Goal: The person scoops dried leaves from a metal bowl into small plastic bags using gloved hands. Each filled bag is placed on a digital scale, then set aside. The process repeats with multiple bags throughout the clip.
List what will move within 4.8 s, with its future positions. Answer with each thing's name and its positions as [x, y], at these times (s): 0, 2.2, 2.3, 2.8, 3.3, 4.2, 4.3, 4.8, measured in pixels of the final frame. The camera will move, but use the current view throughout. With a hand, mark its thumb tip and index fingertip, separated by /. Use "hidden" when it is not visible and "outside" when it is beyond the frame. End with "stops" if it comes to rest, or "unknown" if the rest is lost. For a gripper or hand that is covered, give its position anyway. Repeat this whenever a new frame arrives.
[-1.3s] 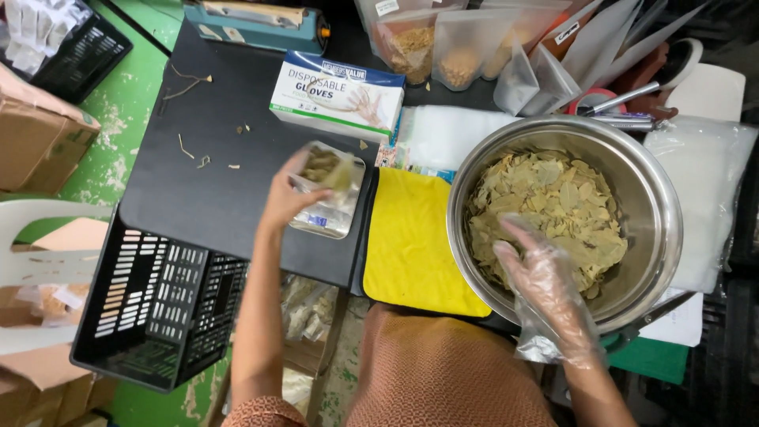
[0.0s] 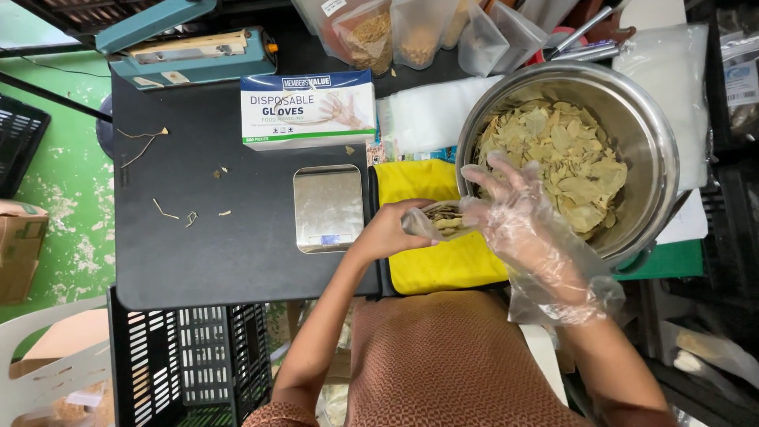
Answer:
clear plastic pouch filled with dried leaves: [440, 221] [417, 235] [414, 231] [417, 230] [423, 225] [392, 267] stops
left hand: [435, 243]/[435, 202] [430, 253]/[426, 211] [431, 252]/[428, 211] [435, 245]/[434, 216] [430, 241]/[433, 206] [431, 259]/[425, 240] [432, 259]/[426, 238] [435, 240]/[421, 237]
right hand: [517, 196]/[495, 177] [451, 175]/[424, 165] [461, 187]/[427, 172] [417, 192]/[400, 166] [497, 189]/[475, 179] [428, 241]/[428, 243] [430, 227]/[443, 229] [445, 227]/[425, 200]

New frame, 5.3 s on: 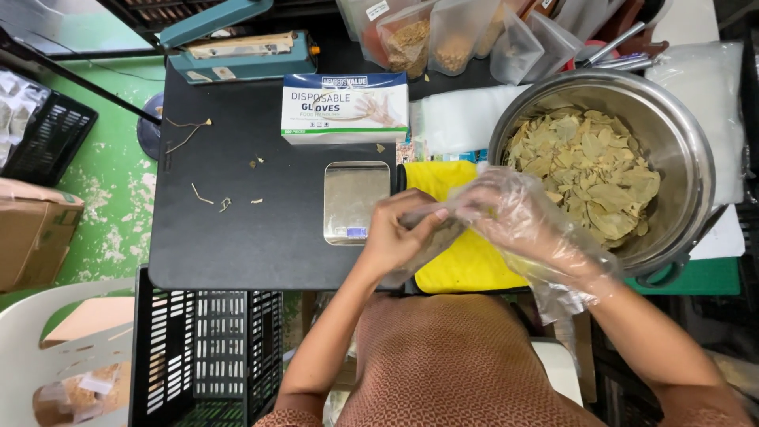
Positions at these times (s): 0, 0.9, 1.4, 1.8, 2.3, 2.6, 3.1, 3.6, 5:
clear plastic pouch filled with dried leaves: [425, 241] [320, 329] hidden hidden hidden hidden hidden hidden hidden
frosted plastic zip pouch: hidden hidden hidden [454, 111] [522, 135] [613, 196] [601, 192] [610, 174] [600, 187]
left hand: [448, 213]/[446, 213] [317, 330]/[324, 337] [437, 166]/[434, 147] [445, 134]/[446, 133] [503, 146]/[515, 141] [575, 189]/[566, 155] [624, 215]/[615, 216] [592, 207]/[586, 216] [522, 166]/[530, 163]
right hand: [468, 202]/[473, 210] [443, 219]/[435, 200] [609, 207]/[608, 199] [631, 227]/[629, 211] [600, 169]/[600, 169] [618, 177]/[615, 183] [633, 228]/[651, 232] [634, 202]/[644, 205] [639, 228]/[630, 215]

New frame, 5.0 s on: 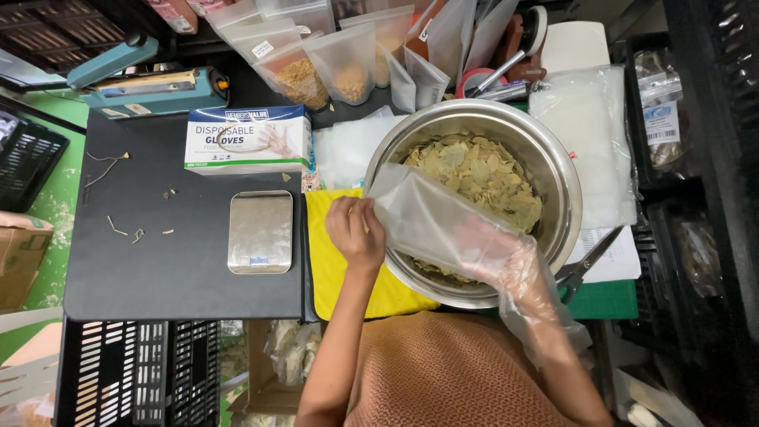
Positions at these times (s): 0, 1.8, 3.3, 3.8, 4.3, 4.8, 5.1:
frosted plastic zip pouch: [429, 222] [362, 277] [374, 285] [374, 284] [373, 284] [349, 246] [364, 219]
left hand: [366, 201]/[368, 198] [382, 307]/[338, 256] [403, 318]/[346, 255] [403, 316]/[347, 253] [401, 314]/[348, 254] [385, 260]/[354, 202] [401, 239]/[381, 173]
right hand: [456, 263]/[456, 250] [436, 225]/[428, 199] [506, 185]/[479, 156] [446, 220]/[432, 178] [479, 160]/[458, 169] [460, 183]/[437, 159] [493, 158]/[447, 163]

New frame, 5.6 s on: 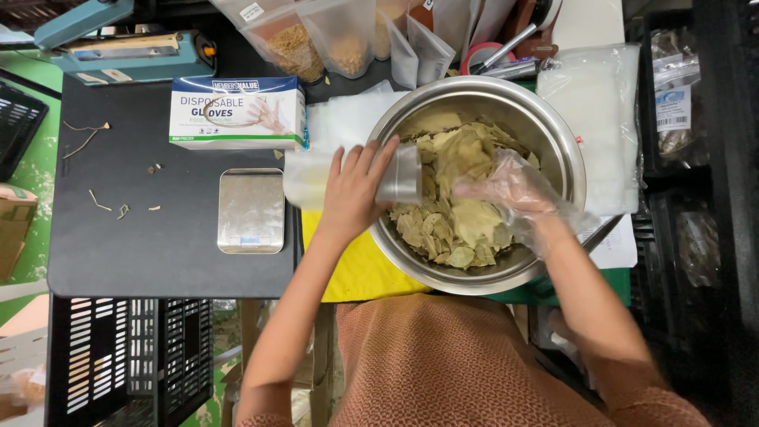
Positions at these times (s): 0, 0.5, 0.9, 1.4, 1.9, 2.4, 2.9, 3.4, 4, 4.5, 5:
frosted plastic zip pouch: [353, 177] [376, 158] [380, 185] [392, 193] [386, 185] [377, 181] [377, 183] [363, 165] [370, 182] [387, 179] [382, 185]
handful of dried bay leaves: [467, 168] [466, 191] [450, 197] [458, 220] [472, 194] [464, 170] [454, 173] [456, 167] [454, 163] [469, 161] hidden
left hand: [387, 208]/[395, 139] [401, 191]/[450, 161] [418, 197]/[436, 182] [434, 198]/[448, 193] [415, 209]/[449, 172] [412, 204]/[436, 158] [413, 207]/[427, 150] [437, 208]/[450, 148] [397, 211]/[414, 153] [417, 209]/[432, 153] [417, 210]/[426, 147]
right hand: [483, 152]/[442, 165] [455, 174]/[439, 164] [460, 205]/[450, 188] [460, 252]/[457, 212] [472, 210]/[461, 197] [446, 198]/[451, 172] [450, 180]/[450, 157] [426, 183]/[424, 160] [436, 184]/[436, 161] [437, 182]/[448, 173] [428, 174]/[434, 165]

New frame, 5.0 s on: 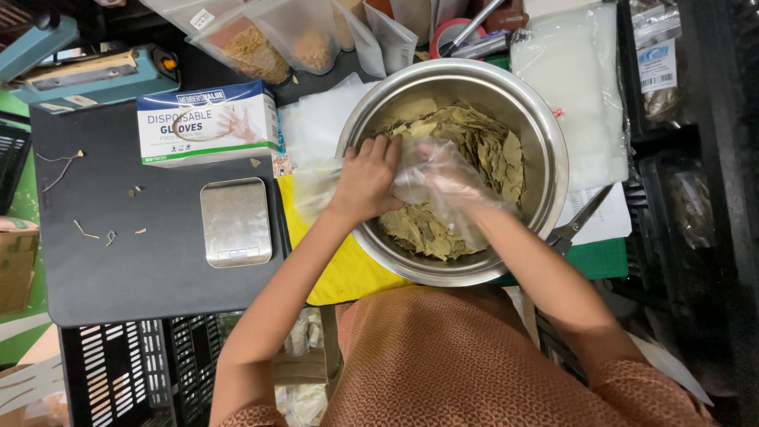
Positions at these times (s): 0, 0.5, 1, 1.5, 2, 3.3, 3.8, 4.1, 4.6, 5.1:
frosted plastic zip pouch: [358, 185] [354, 190] [345, 204] [329, 204] [335, 190] [365, 180] [366, 179] [365, 180] [358, 175] [349, 200]
left hand: [397, 206]/[398, 142] [392, 214]/[385, 145] [381, 223]/[357, 159] [375, 225]/[345, 155] [374, 207]/[368, 146] [403, 211]/[414, 139] [409, 204]/[411, 134] [410, 201]/[404, 130] [411, 195]/[404, 120] [381, 218]/[348, 155]
right hand: [398, 171]/[404, 161] [404, 180]/[410, 175] [443, 168]/[478, 184] [451, 191]/[473, 164] [481, 198]/[489, 172] [438, 179]/[432, 153] [430, 188]/[416, 156] [428, 177]/[415, 167] [411, 161]/[405, 166] [423, 162]/[446, 116]

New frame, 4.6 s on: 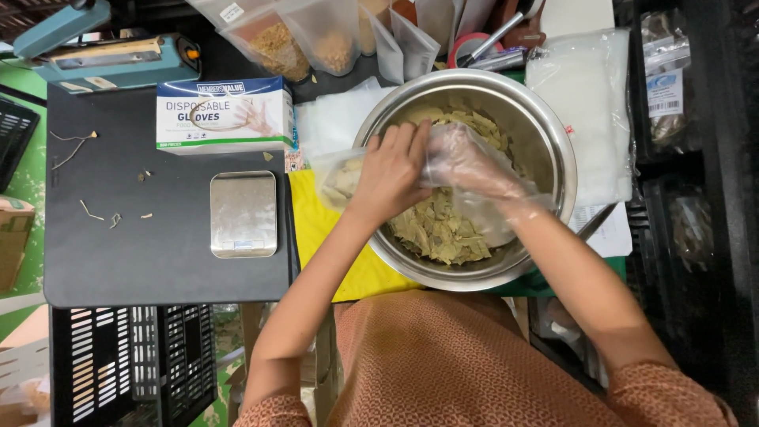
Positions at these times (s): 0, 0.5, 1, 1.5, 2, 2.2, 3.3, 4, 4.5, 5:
frosted plastic zip pouch: [375, 174] [365, 199] [369, 204] [367, 204] [369, 206] [364, 204] [375, 167] [377, 164] [368, 170] [279, 179]
left hand: [424, 198]/[425, 125] [394, 218]/[367, 155] [400, 228]/[368, 162] [397, 225]/[360, 163] [397, 225]/[364, 162] [394, 225]/[368, 160] [420, 191]/[425, 118] [432, 187]/[428, 112] [417, 186]/[403, 114] [306, 206]/[269, 141]
right hand: [429, 164]/[423, 169] [439, 167]/[464, 125] [423, 189]/[444, 157] [382, 179]/[400, 159] [437, 216]/[440, 201] [439, 212]/[442, 187] [445, 173]/[431, 154] [449, 172]/[429, 149] [442, 143]/[436, 134] [422, 221]/[396, 211]

